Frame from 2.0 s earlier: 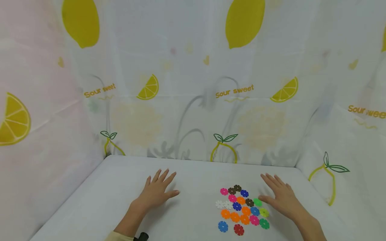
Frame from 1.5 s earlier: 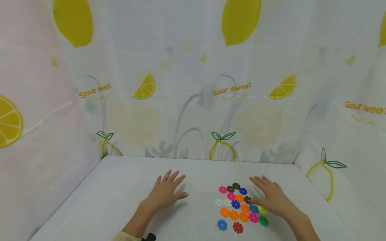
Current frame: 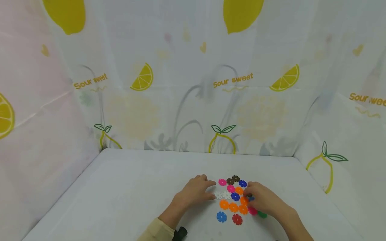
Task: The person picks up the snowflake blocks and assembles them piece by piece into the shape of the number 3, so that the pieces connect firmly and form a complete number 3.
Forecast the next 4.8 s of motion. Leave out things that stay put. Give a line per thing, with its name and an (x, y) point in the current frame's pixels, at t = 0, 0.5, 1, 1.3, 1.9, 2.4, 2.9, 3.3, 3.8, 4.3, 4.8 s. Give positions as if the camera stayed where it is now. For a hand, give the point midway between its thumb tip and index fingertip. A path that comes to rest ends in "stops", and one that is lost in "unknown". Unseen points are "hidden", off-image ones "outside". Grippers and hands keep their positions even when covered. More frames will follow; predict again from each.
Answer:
white snowflake block: (218, 195) (218, 194) (218, 193) (218, 192) (208, 187) (201, 182) (200, 181) (202, 179) (206, 180) stops
orange snowflake block: (244, 201) (244, 201) (243, 200) (244, 200) (240, 198) (230, 187) (220, 179) (218, 177) (216, 177) stops
left hand: (212, 193) (217, 197) (217, 198) (216, 198) (208, 191) (200, 185) (199, 180) (200, 179) (202, 179) stops
right hand: (242, 204) (241, 204) (240, 203) (240, 203) (238, 198) (228, 187) (216, 181) (215, 179) (213, 180) (213, 181) (211, 183)

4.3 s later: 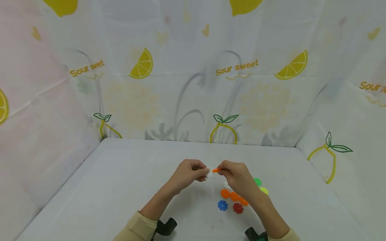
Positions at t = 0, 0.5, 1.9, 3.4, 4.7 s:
orange snowflake block: (217, 170) (216, 171) (213, 171) (211, 169) (209, 169)
orange snowflake block: (226, 193) (226, 193) (226, 193) (225, 193) (226, 183)
right hand: (215, 173) (213, 174) (211, 176) (219, 195) (224, 183)

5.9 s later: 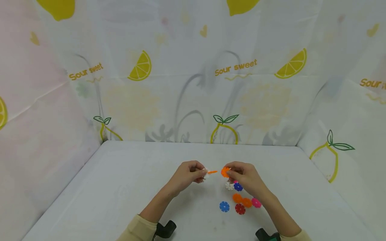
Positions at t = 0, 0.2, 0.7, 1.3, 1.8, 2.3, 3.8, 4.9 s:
orange snowflake block: (212, 172) (214, 173) (214, 176) (214, 177) (214, 176) (214, 176) (206, 180) (205, 180)
orange snowflake block: (226, 172) (226, 173) (223, 175) (221, 176) (222, 174) (222, 173) (213, 176) (212, 176)
white snowflake block: (230, 186) (230, 186) (230, 186) (230, 186) (230, 186) (230, 186) (230, 186) (222, 190)
right hand: (222, 171) (222, 172) (219, 174) (217, 176) (219, 173) (220, 172) (223, 181) (220, 190)

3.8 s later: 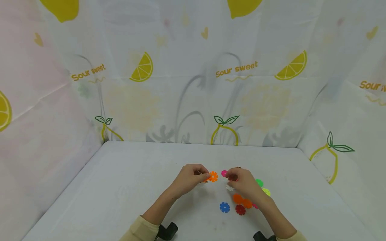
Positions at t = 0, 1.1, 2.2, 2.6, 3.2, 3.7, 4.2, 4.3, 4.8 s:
white snowflake block: (229, 187) (223, 190) (224, 186) (222, 181) (220, 177) stops
right hand: (223, 182) (221, 191) (221, 185) (220, 180) (219, 181) (219, 181) (219, 180) stops

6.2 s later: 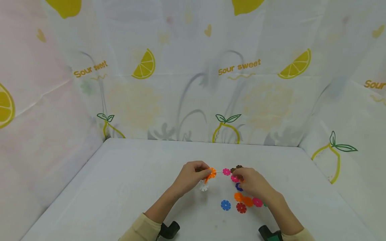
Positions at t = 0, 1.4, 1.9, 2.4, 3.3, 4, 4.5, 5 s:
dark blue snowflake block: (239, 187) (239, 187) (236, 187) (235, 188) (230, 174) (228, 174) (227, 175) (227, 170)
right hand: (233, 184) (235, 189) (233, 189) (232, 188) (228, 175) (225, 175) (225, 175) (225, 170)

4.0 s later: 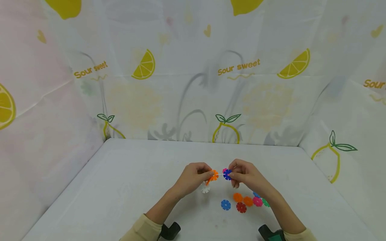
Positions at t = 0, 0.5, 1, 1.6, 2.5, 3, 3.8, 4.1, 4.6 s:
white snowflake block: (206, 189) (205, 189) (208, 190) (211, 190) (207, 198) (208, 198) (206, 195) stops
orange snowflake block: (207, 182) (207, 183) (211, 184) (212, 184) (207, 192) (208, 192) (205, 190) stops
orange snowflake block: (214, 175) (214, 175) (214, 175) (214, 177) (208, 184) (208, 184) (205, 181) stops
white snowflake block: (221, 175) (221, 175) (221, 173) (220, 174) (214, 177) (213, 177) (211, 176) stops
dark blue snowflake block: (227, 174) (227, 174) (226, 169) (225, 170) (220, 174) (218, 173) (215, 170) stops
right hand: (225, 174) (225, 175) (225, 170) (226, 170) (219, 175) (221, 175) (230, 195) (231, 196) (230, 193)

